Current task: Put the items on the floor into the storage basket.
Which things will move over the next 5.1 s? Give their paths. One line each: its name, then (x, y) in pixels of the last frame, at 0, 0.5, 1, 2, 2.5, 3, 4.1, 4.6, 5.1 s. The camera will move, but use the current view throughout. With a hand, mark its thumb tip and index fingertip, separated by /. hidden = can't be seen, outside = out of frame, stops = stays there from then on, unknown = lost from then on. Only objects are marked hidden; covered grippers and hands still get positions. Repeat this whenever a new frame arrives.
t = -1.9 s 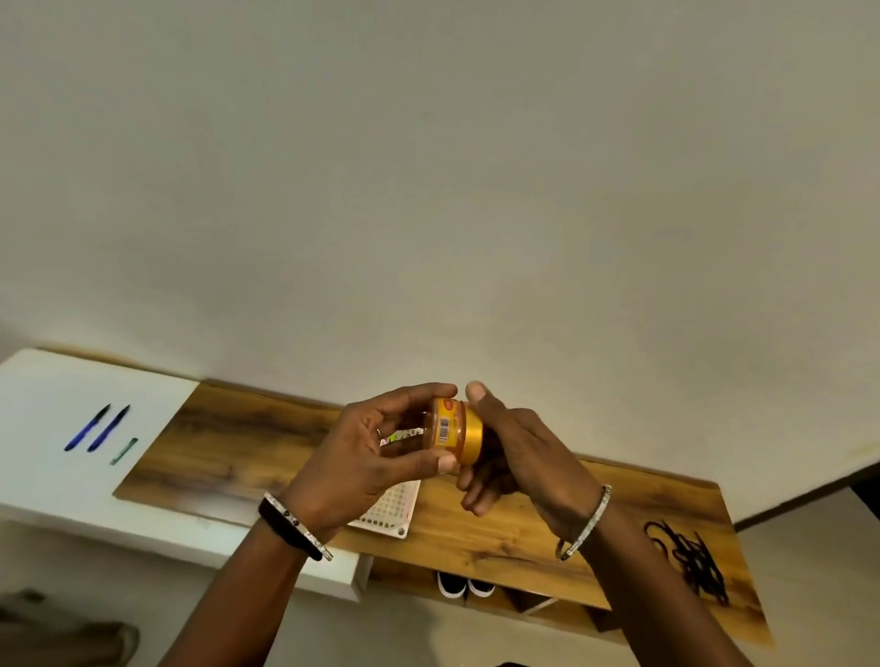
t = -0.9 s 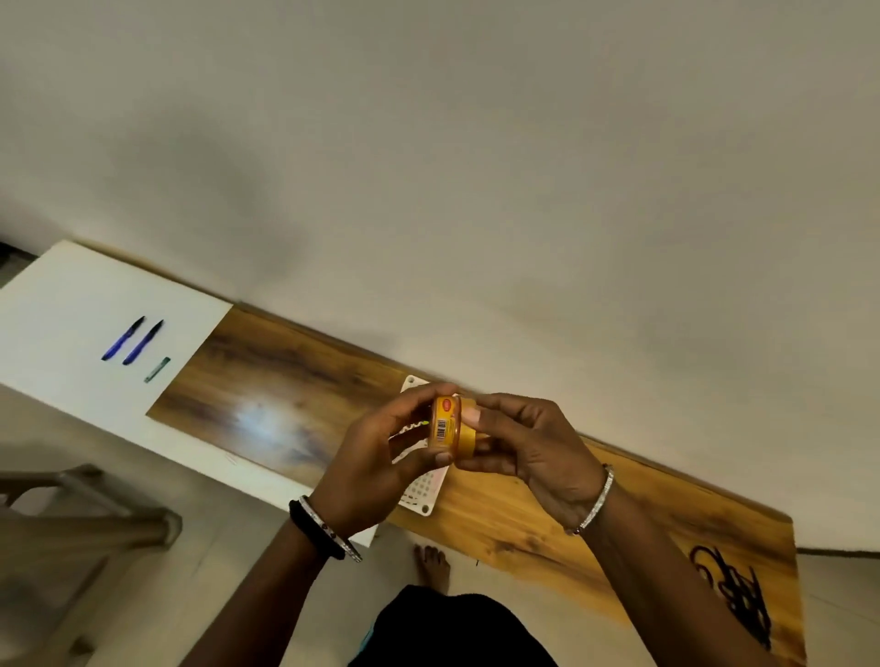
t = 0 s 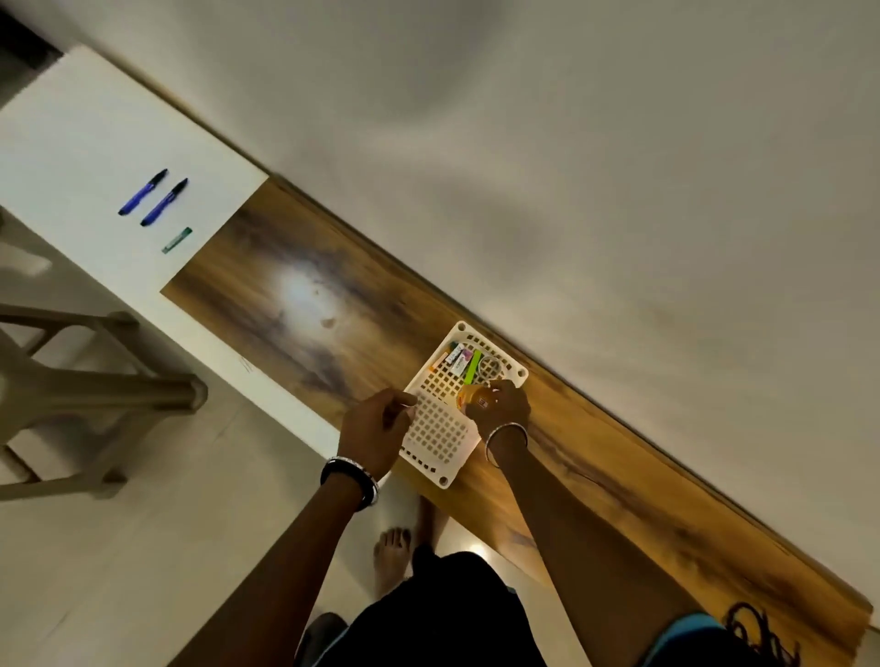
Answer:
small orange jar: (469, 397) (445, 383) stops
black shoelace: (745, 626) (745, 626) (745, 626) (745, 626) (745, 626) (740, 660) outside outside hidden
left hand: (409, 410)/(411, 404) (396, 406)/(401, 400) (427, 423)/(437, 418) outside outside outside outside unknown
right hand: (458, 410)/(484, 391) (429, 388)/(451, 373) (488, 427)/(489, 427) outside outside outside outside unknown

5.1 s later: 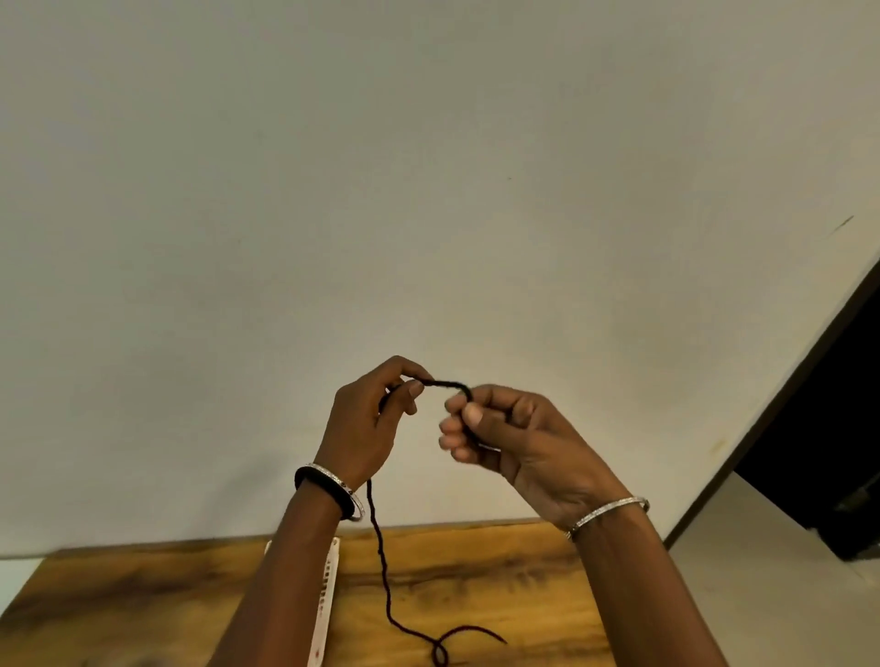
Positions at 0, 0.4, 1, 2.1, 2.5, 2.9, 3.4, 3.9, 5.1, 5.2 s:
black shoelace: (374, 474) (421, 411) (460, 331) (555, 327) (550, 344) (589, 321) (575, 324) (541, 370) (600, 329) (590, 345)
left hand: (417, 381)/(429, 382) (422, 401)/(436, 432) (425, 321)/(434, 361) (535, 343)/(539, 381) (511, 315)/(515, 352) (558, 341)/(559, 379) (534, 341)/(541, 372) (509, 325)/(505, 365) (590, 388)/(589, 423) (578, 372)/(575, 409)
right hand: (468, 411)/(447, 411) (445, 323)/(436, 311) (477, 323)/(467, 342) (548, 309)/(536, 305) (554, 328)/(541, 361) (576, 308)/(563, 302) (592, 304)/(567, 308) (544, 380)/(530, 387) (589, 329)/(570, 317) (579, 352)/(559, 346)

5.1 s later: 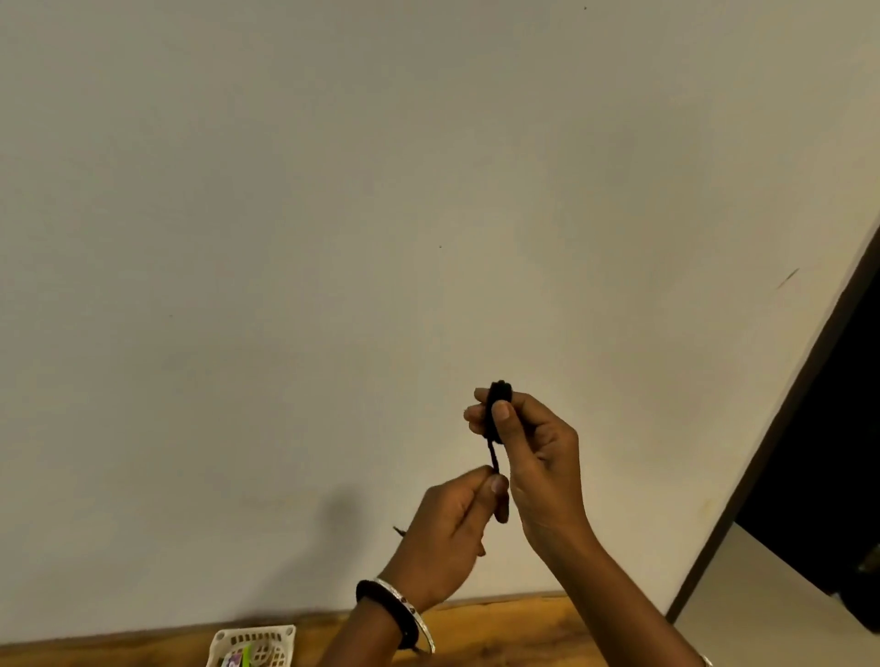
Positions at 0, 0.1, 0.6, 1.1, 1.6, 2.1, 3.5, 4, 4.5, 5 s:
black shoelace: (498, 413) (491, 429) (502, 429) (482, 499) (422, 581) (264, 659) outside stops
left hand: (498, 476)/(504, 514) (484, 458)/(486, 499) (488, 473)/(495, 508) (492, 497)/(455, 527) (400, 537)/(423, 551) (250, 614)/(283, 618) outside outside outside outside
right hand: (500, 408)/(481, 395) (496, 430)/(476, 423) (506, 428)/(478, 417) (469, 517)/(458, 520) (403, 567)/(392, 589) (248, 659)/outside outside outside outside outside

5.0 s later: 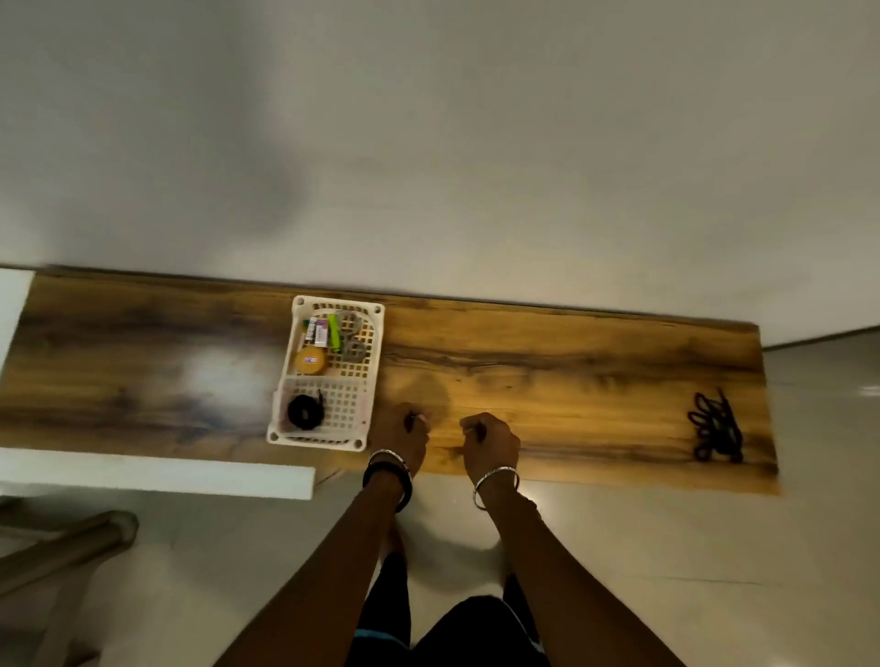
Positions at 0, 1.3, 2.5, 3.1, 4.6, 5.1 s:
black shoelace: (715, 428) (705, 427) (795, 440) (860, 641) hidden hidden
left hand: (419, 419)/(430, 422) (667, 418)/(680, 422) (850, 392)/(808, 367) outside unknown
right hand: (476, 436)/(460, 429) (727, 425)/(736, 422) (804, 440)/(860, 432) unknown

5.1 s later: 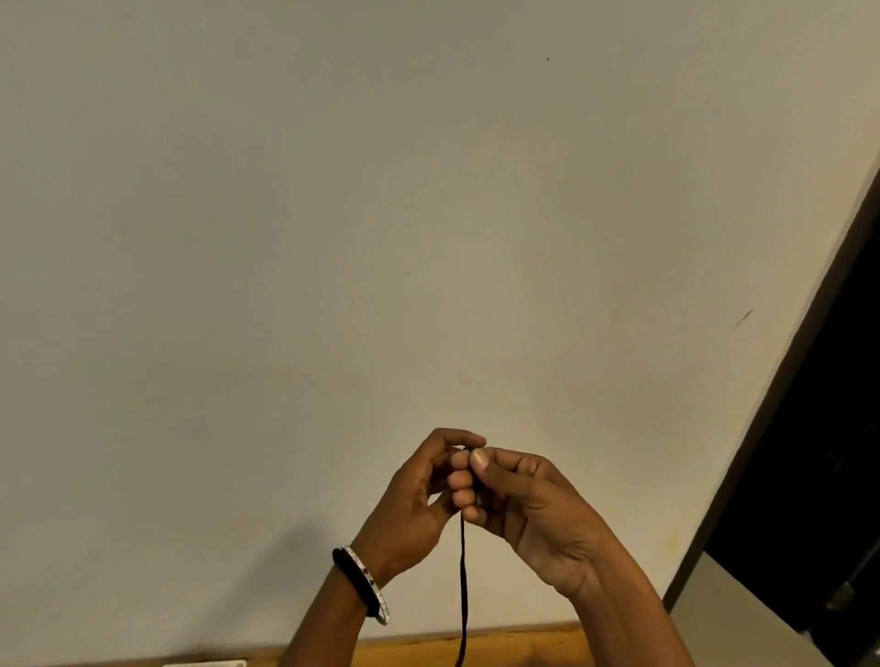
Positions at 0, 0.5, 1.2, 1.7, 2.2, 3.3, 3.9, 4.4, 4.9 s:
black shoelace: (463, 516) (471, 485) (422, 467) (475, 482) (468, 481) (420, 472) (471, 504) (483, 488) (469, 481)
left hand: (461, 488)/(479, 446) (468, 467)/(481, 508) (400, 426)/(416, 446) (468, 476)/(481, 463) (442, 468)/(461, 483) (403, 435)/(406, 464) (472, 489)/(474, 469) (474, 502)/(484, 523) (461, 467)/(473, 498)
right hand: (472, 458)/(449, 463) (497, 435)/(492, 417) (454, 468)/(442, 508) (491, 449)/(470, 472) (485, 456)/(470, 467) (458, 490)/(449, 502) (480, 475)/(472, 506) (503, 451)/(481, 456) (489, 496)/(479, 476)

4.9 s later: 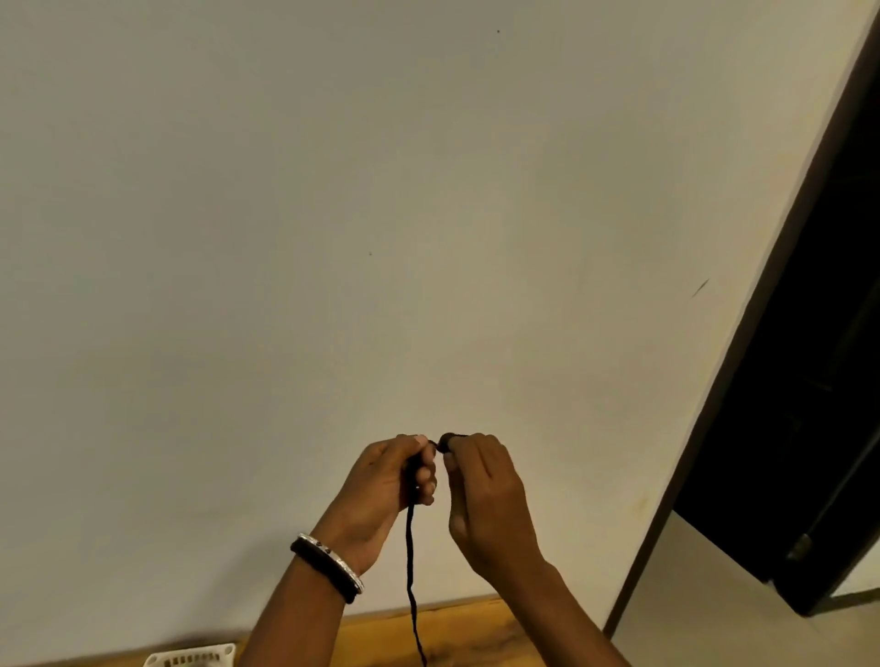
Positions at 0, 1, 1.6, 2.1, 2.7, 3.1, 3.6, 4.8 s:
black shoelace: (432, 451) (478, 490) (450, 487) (453, 458) (430, 463) (440, 460) (452, 503) (438, 444)
left hand: (423, 439)/(434, 466) (447, 454)/(455, 451) (427, 443)/(440, 459) (443, 456)/(450, 461) (423, 444)/(430, 472) (439, 474)/(436, 444) (415, 472)/(421, 465) (414, 452)/(440, 470)
right hand: (453, 465)/(443, 447) (467, 460)/(467, 485) (450, 455)/(448, 470) (457, 423)/(442, 431) (441, 471)/(435, 459) (450, 456)/(449, 484) (441, 472)/(447, 501) (442, 455)/(431, 433)

